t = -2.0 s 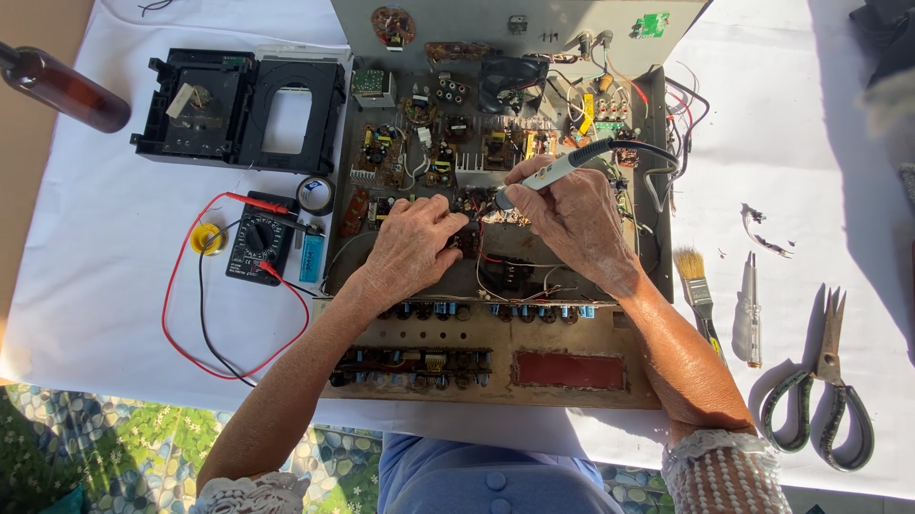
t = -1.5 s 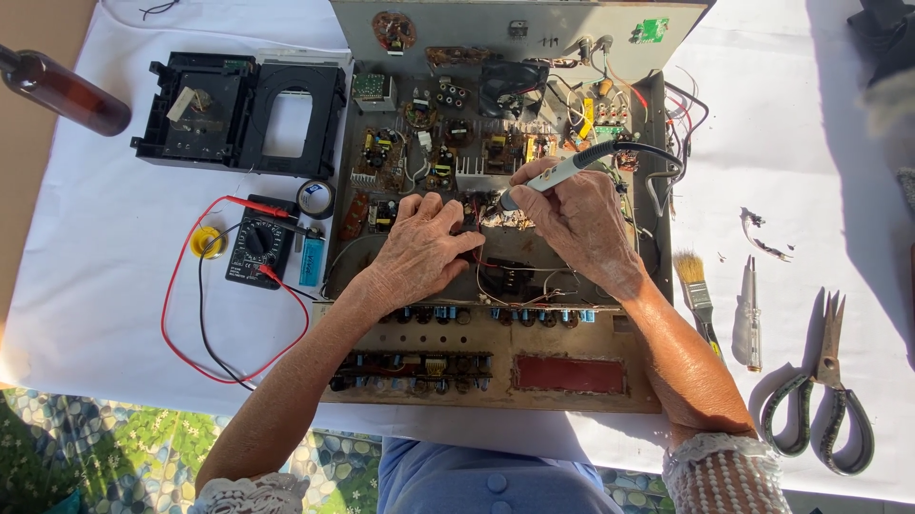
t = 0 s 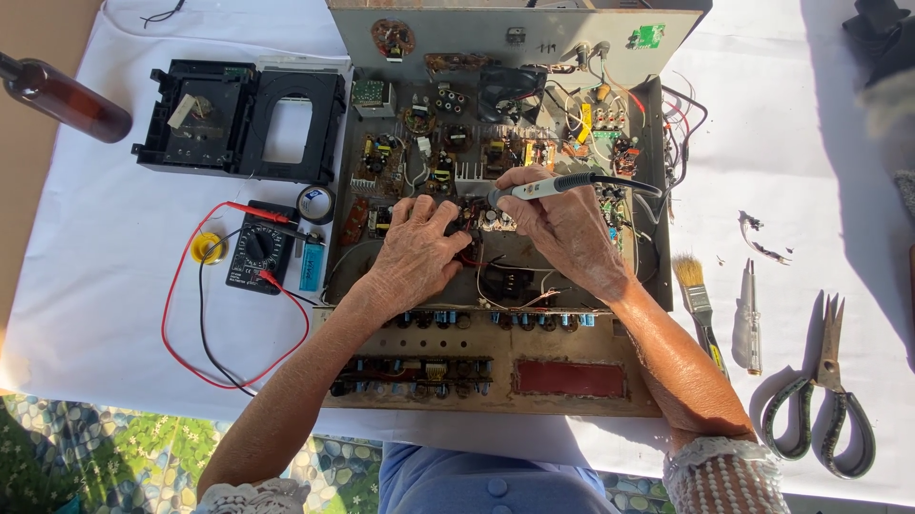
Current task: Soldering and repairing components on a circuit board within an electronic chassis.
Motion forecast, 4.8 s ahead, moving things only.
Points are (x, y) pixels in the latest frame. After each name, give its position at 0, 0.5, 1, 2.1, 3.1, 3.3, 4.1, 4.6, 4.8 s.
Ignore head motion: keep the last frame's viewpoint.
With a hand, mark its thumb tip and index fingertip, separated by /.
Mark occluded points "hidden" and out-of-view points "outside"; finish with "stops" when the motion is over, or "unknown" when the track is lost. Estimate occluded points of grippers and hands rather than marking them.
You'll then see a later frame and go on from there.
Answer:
white and grey soldering iron: (532, 190) (536, 183) (535, 181) (536, 180) (552, 167) (543, 167) (546, 160) (579, 150) (585, 150)
left hand: (456, 261)/(458, 243) (454, 262)/(459, 240) (454, 264)/(460, 239) (454, 263)/(460, 240) (485, 180)/(486, 154) (485, 177)/(485, 157) (485, 176)/(484, 159) (480, 180)/(482, 162) (480, 181)/(482, 161)
right hand: (507, 198)/(502, 190) (510, 192)/(505, 183) (511, 187)/(506, 180) (510, 189)/(507, 184) (526, 170)/(522, 170) (519, 173)/(515, 170) (520, 164)/(517, 163) (552, 156)/(545, 163) (562, 156)/(553, 158)

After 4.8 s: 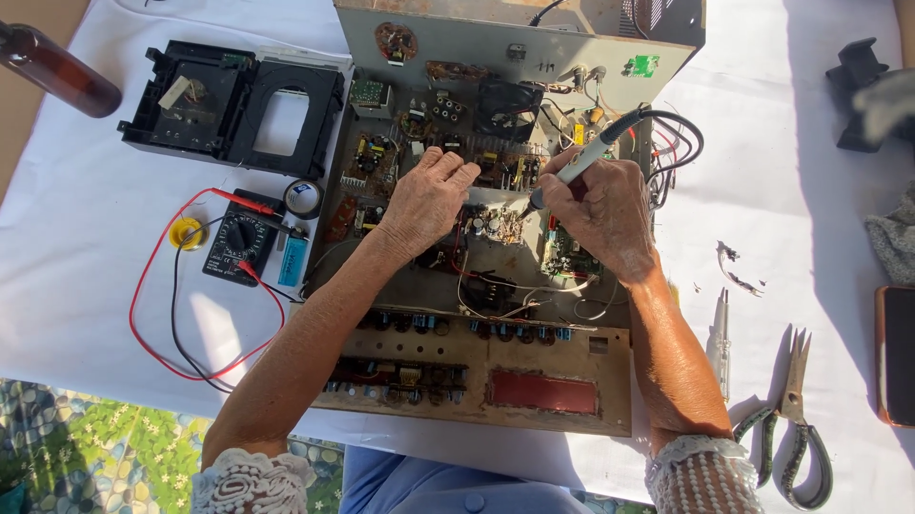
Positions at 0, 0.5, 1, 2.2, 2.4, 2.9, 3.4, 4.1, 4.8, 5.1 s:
white and grey soldering iron: (572, 170) (553, 176) (563, 175) (546, 193) (535, 211) (527, 220) (524, 220) (516, 230) stops
right hand: (549, 174)/(541, 175) (532, 183)/(526, 188) (536, 178)/(532, 192) (526, 209)/(523, 208) (512, 220)/(513, 216) (503, 234)/(513, 225) (492, 230)/(496, 221) (491, 243)/(492, 233) stops

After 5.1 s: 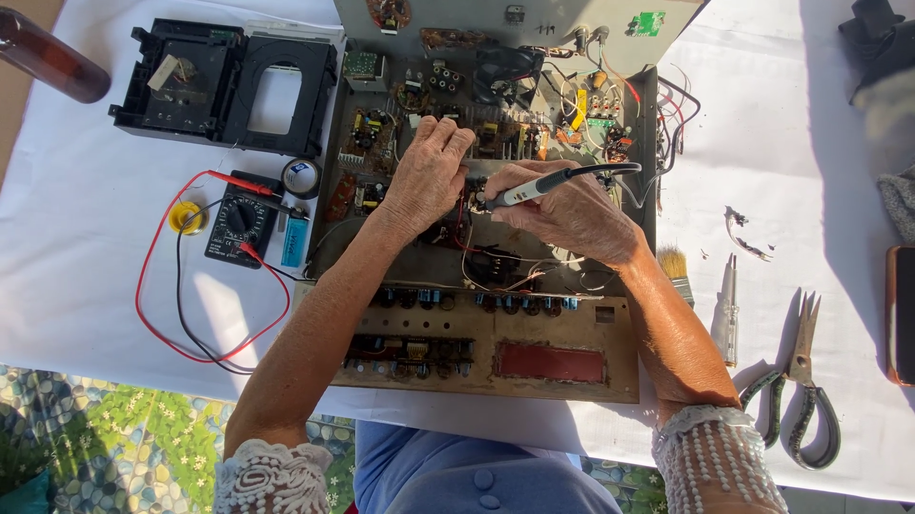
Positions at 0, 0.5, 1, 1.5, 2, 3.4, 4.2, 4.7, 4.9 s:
white and grey soldering iron: (518, 193) (516, 194) (551, 180) (550, 180) (583, 150) (568, 143) stops
left hand: (466, 165)/(469, 146) (470, 163)/(469, 146) (476, 161)/(474, 138) (478, 162)/(473, 136) (477, 164)/(471, 141) (488, 162)/(478, 134) stops
right hand: (493, 208)/(492, 199) (491, 211)/(493, 202) (525, 211)/(531, 198) (528, 209)/(534, 195) (544, 177)/(546, 169) (528, 172)/(535, 167) stops

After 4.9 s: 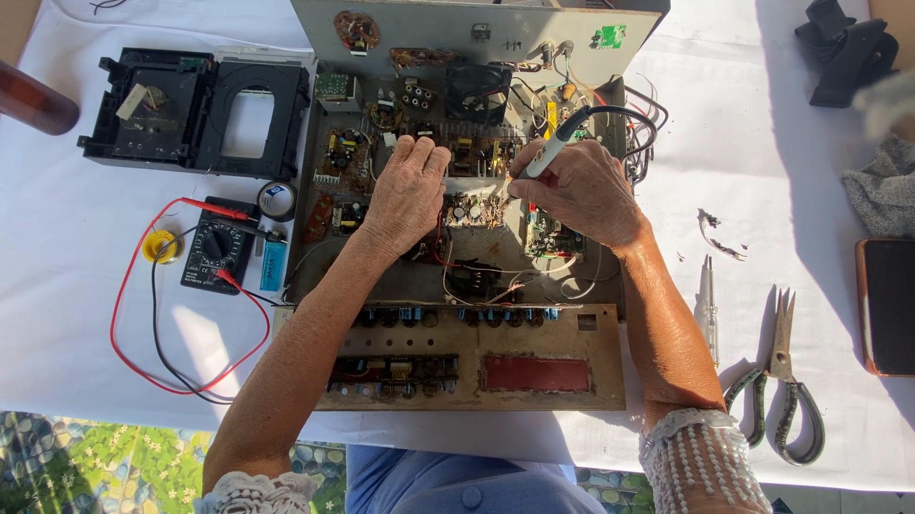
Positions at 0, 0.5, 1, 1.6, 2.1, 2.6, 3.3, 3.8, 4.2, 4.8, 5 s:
white and grey soldering iron: (545, 156) (548, 149) (554, 149) (549, 150) (547, 152) (548, 155) (543, 154) (547, 153) (575, 137) (574, 127) (572, 126)
left hand: (466, 176)/(453, 154) (466, 174)/(453, 153) (465, 174)/(453, 153) (463, 170)/(451, 153) (463, 177)/(450, 156) (465, 171)/(454, 150) (465, 175)/(454, 153) (464, 178)/(452, 157) (466, 175)/(452, 160) (447, 185)/(445, 157) (444, 186)/(446, 155)
right hand: (505, 184)/(516, 182) (513, 173)/(517, 169) (520, 173)/(518, 168) (519, 176)/(517, 170) (515, 178)/(515, 172) (510, 179)/(511, 173) (509, 178)/(508, 172) (506, 174)/(506, 168) (526, 151)/(533, 149) (536, 131)/(542, 129) (533, 134)/(538, 132)

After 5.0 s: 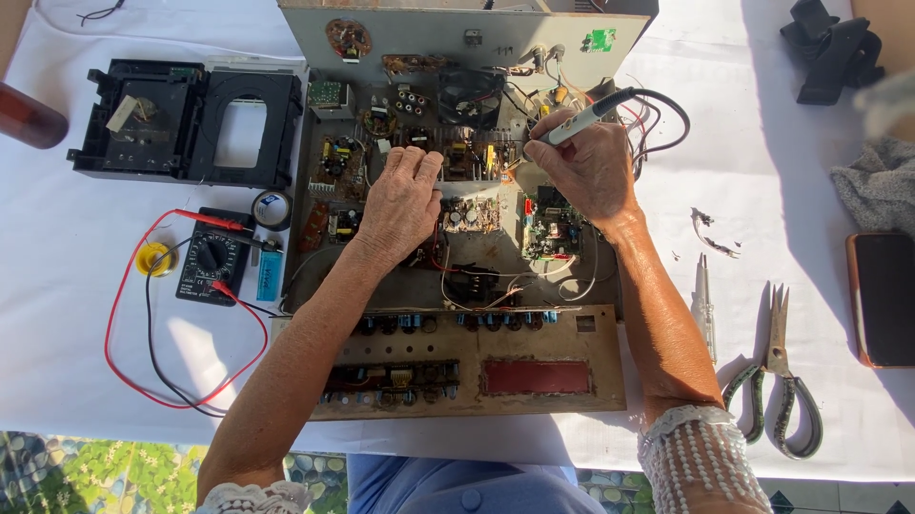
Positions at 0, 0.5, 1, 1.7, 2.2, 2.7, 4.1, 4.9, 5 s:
white and grey soldering iron: (566, 130) (583, 137) (515, 180) (576, 137) (559, 134) (560, 135) (573, 123) stops
left hand: (440, 192)/(440, 161) (434, 192)/(433, 169) (436, 190)/(433, 169) (434, 189)/(432, 170) (431, 195)/(431, 162) (493, 206)/(485, 160) (479, 192)/(481, 158) stops
right hand: (528, 139)/(533, 137) (526, 144)/(531, 135) (482, 192)/(480, 179) (531, 156)/(536, 146) (523, 155)/(523, 147) (528, 154)/(526, 147) (536, 137)/(540, 130) stops

